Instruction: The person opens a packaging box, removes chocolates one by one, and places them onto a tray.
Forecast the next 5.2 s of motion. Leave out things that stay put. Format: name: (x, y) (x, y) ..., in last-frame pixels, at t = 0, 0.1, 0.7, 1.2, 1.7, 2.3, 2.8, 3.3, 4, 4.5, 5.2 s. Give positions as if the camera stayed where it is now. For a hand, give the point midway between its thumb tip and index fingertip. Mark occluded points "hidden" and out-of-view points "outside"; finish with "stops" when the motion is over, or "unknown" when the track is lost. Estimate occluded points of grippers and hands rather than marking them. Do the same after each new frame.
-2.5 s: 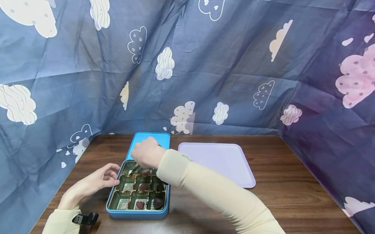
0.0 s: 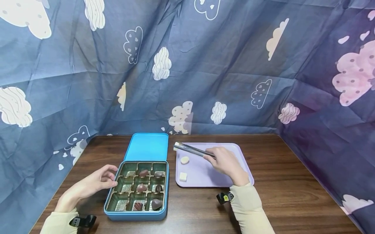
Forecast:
metal tongs: (198, 151) (201, 152) (208, 153) (203, 153) (201, 153) (201, 151) (197, 150) (184, 153) (163, 166) (159, 179) (154, 192)
oblong white chocolate: (176, 146) (180, 145) (189, 150) (186, 148) stops
right hand: (211, 157) (214, 158) (220, 159) (214, 159) (212, 157) (212, 157) (208, 156) (198, 160) (184, 166) (178, 175) (173, 187)

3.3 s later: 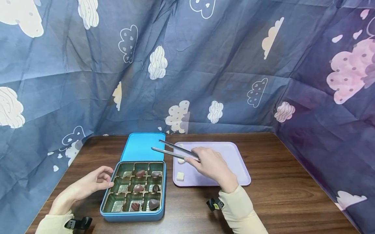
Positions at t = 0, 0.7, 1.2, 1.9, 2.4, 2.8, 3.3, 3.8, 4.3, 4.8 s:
metal tongs: (180, 153) (160, 165) (155, 179) (151, 192) (141, 199) (140, 195) (152, 184) (184, 162) (217, 163) (227, 172)
ridged square brown chocolate: (135, 207) (135, 207) (135, 207) (135, 207) (135, 204) (130, 202) (134, 191) (157, 161) (191, 159) (202, 169)
right hand: (195, 159) (180, 165) (175, 175) (170, 187) (154, 190) (160, 185) (174, 182) (206, 167) (236, 169) (246, 177)

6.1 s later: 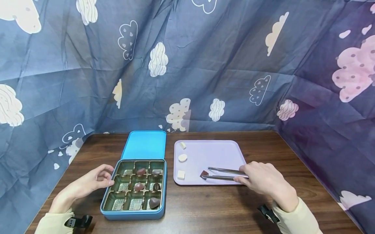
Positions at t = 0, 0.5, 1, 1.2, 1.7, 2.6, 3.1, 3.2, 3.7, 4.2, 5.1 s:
metal tongs: (229, 174) (225, 171) (207, 169) (192, 174) (163, 176) (141, 183) (141, 181) (140, 179) (148, 161) (184, 140) (221, 154)
domed square brown chocolate: (139, 187) (139, 187) (139, 187) (139, 187) (139, 187) (138, 186) (134, 185) (133, 183) (128, 166) (159, 134) (202, 147)
right hand: (246, 179) (239, 174) (222, 171) (211, 176) (184, 177) (157, 178) (161, 174) (161, 173) (170, 162) (203, 147) (239, 161)

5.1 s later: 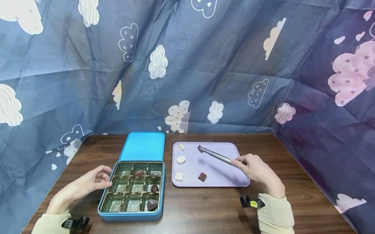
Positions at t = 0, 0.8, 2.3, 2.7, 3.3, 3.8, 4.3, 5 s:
metal tongs: (219, 156) (218, 162) (195, 154) (176, 153) (168, 158) (159, 160) (148, 164) (147, 166)
domed square brown chocolate: (201, 149) (201, 158) stops
right hand: (237, 163) (234, 168) (211, 159) (195, 158) (184, 155) (175, 154) (165, 159) (163, 158)

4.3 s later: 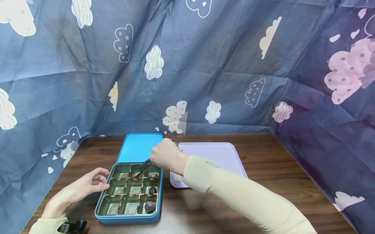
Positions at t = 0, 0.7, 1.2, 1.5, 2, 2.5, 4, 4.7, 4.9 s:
metal tongs: (145, 166) (144, 167) (152, 147) (169, 141) (196, 138) (213, 144) (210, 154) (211, 147) (210, 146)
rounded brown chocolate: (137, 175) (136, 174) (137, 155) (151, 146) (176, 134) (195, 134) (196, 147) stops
right hand: (163, 160) (160, 159) (171, 145) (186, 142) (212, 142) (228, 152) (223, 157) (226, 152) (225, 151)

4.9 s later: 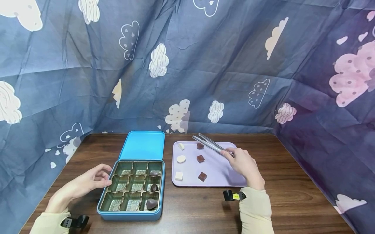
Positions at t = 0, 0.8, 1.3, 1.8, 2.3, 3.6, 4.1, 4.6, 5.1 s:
metal tongs: (213, 146) (191, 157) (178, 185) (174, 188) (163, 194) (182, 178) (219, 166) (245, 172) (250, 180)
dark heart-shaped chocolate: (152, 204) (152, 204) (152, 204) (152, 204) (152, 204) (156, 188) (192, 167) (220, 168) (226, 176)
right hand: (227, 151) (208, 160) (200, 181) (194, 183) (182, 186) (209, 173) (243, 168) (268, 176) (274, 184)

